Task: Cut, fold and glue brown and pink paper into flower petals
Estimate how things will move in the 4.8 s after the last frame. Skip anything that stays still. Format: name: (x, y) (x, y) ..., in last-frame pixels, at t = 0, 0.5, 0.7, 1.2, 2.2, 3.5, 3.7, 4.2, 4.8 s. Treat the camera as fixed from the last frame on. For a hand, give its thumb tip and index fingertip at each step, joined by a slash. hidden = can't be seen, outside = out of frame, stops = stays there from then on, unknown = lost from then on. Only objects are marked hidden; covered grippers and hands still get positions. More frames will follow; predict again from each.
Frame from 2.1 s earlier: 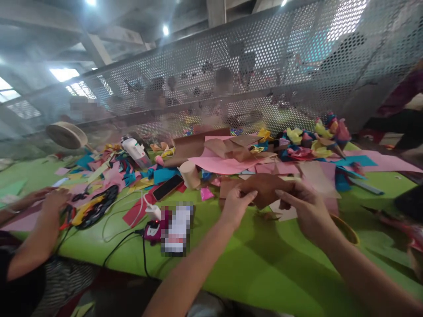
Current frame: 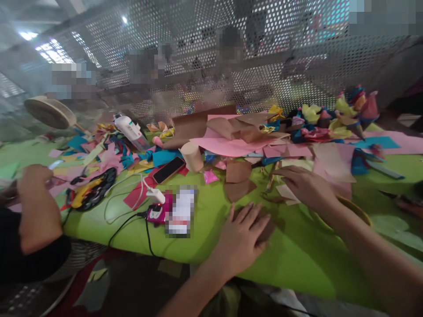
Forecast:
brown fan-shaped paper piece: (266, 228) (255, 229) (255, 229) (255, 229) (252, 234) (253, 236) (250, 233) (254, 231) (254, 231)
yellow wooden pencil: hidden hidden hidden (328, 183) (263, 211) (283, 233) (285, 234) (289, 209) (283, 209)
left hand: (272, 243)/(269, 216) (239, 244)/(244, 227) (235, 245)/(241, 228) (236, 248)/(239, 228) (236, 246)/(239, 233) (247, 211)/(254, 197) (240, 220)/(248, 210) (246, 241)/(250, 228) (246, 243)/(249, 229)
right hand: (282, 176)/(270, 174) (282, 178)/(271, 180) (281, 177)/(270, 179) (294, 184)/(297, 185) (248, 207)/(250, 214) (267, 238)/(265, 230) (268, 240)/(266, 231) (266, 205)/(265, 204) (262, 203)/(271, 209)

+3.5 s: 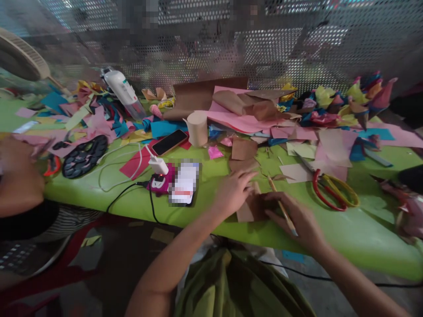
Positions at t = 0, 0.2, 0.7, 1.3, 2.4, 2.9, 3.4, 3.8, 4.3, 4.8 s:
yellow wooden pencil: (282, 205) (284, 206) (294, 184) (287, 184) (291, 190) (293, 195) (295, 192) (288, 184) (288, 187) (290, 195)
left hand: (249, 186)/(257, 174) (243, 193)/(251, 185) (246, 212)/(250, 201) stops
right hand: (267, 209)/(266, 203) (267, 211)/(267, 204) (272, 180)/(269, 179) (268, 178)/(273, 185) (273, 189)/(279, 195) (273, 200)/(281, 203) (273, 192)/(280, 197) (267, 179)/(272, 184) (266, 183)/(273, 190) (269, 198)/(278, 203)

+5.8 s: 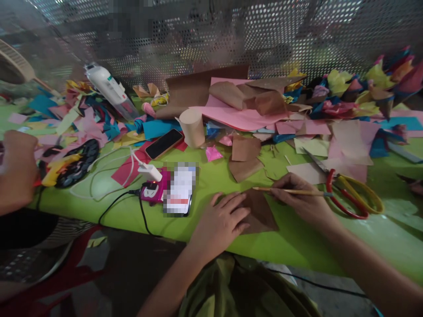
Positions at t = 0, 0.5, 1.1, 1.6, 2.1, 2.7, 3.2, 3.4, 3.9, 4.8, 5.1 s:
yellow wooden pencil: (293, 192) (296, 200) (296, 214) (290, 194) (289, 196) (293, 217) (286, 197) (284, 196) (287, 207) (281, 196) (281, 198)
left hand: (249, 223)/(249, 212) (248, 223)/(249, 212) (248, 223)/(251, 213) (246, 222)/(248, 211) (240, 224)/(241, 221) (240, 224)/(242, 219) (240, 224)/(241, 218) (240, 224)/(241, 219) (241, 224)/(242, 219) (239, 230)/(242, 218) (239, 232)/(239, 223)
right hand: (268, 188)/(275, 192) (269, 197)/(279, 205) (272, 221)/(286, 225) (266, 190)/(272, 194) (264, 191)/(271, 197) (267, 221)/(281, 226) (263, 194)/(268, 196) (260, 192)/(268, 196) (262, 206)/(273, 213) (260, 193)/(264, 196) (259, 195)/(264, 199)

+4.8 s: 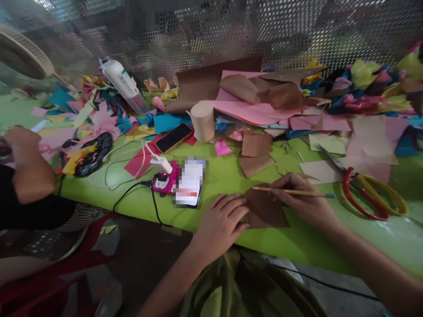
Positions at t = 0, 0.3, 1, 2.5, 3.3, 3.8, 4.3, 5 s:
yellow wooden pencil: (293, 192) (293, 193) (297, 216) (292, 210) (286, 204) (290, 217) (294, 195) (287, 200)
right hand: (271, 188)/(274, 191) (270, 190)/(274, 194) (271, 219)/(282, 225) (267, 212)/(274, 217) (261, 203)/(268, 209) (265, 219)/(277, 227) (271, 193)/(277, 197) (264, 196)/(269, 200)

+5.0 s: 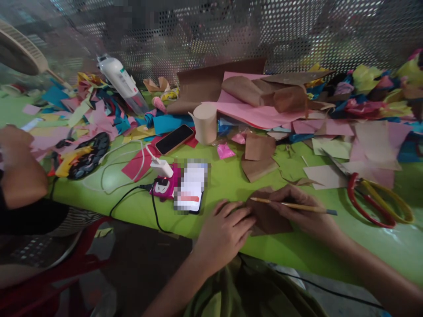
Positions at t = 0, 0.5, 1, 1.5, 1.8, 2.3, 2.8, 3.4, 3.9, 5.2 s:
yellow wooden pencil: (293, 206) (320, 201) (325, 199) (309, 206) (291, 211) (298, 210) (326, 205) (328, 204) (329, 204) (307, 214)
left hand: (250, 229)/(258, 220) (250, 228)/(258, 219) (249, 227)/(257, 222) (250, 229)/(257, 222) (249, 230)/(256, 222) (251, 230)/(257, 222) (250, 229)/(257, 221) (249, 228)/(257, 221) (253, 244)/(258, 225) (255, 246)/(259, 227)
right hand: (269, 202)/(273, 206) (290, 192)/(299, 198) (294, 190)/(300, 196) (282, 198)/(287, 204) (266, 208)/(269, 211) (273, 204)/(276, 210) (293, 195)/(302, 203) (297, 194)/(304, 203) (297, 193)/(306, 201) (278, 206)/(284, 212)

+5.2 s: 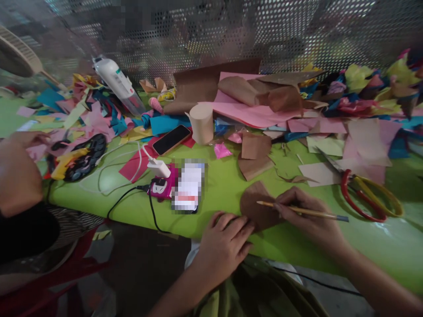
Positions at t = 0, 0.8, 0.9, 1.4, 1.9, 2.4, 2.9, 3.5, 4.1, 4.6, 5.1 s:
yellow wooden pencil: (302, 210) (313, 213) (298, 217) (288, 223) (317, 212) (329, 213) (295, 225) (313, 218) (337, 217) (298, 234) (324, 229)
left hand: (253, 243)/(256, 225) (251, 243)/(254, 232) (251, 244)/(254, 234) (252, 246)/(254, 231) (251, 244)/(256, 228) (251, 244)/(256, 228) (251, 247)/(255, 236) stops
right hand: (274, 204)/(280, 210) (280, 204)/(288, 211) (270, 213)/(276, 220) (261, 218)/(268, 224) (284, 202)/(290, 208) (288, 199)/(296, 206) (266, 223)/(273, 227) (281, 211)/(287, 218) (295, 203)/(304, 210) (267, 228)/(277, 234) (288, 217)/(294, 224)

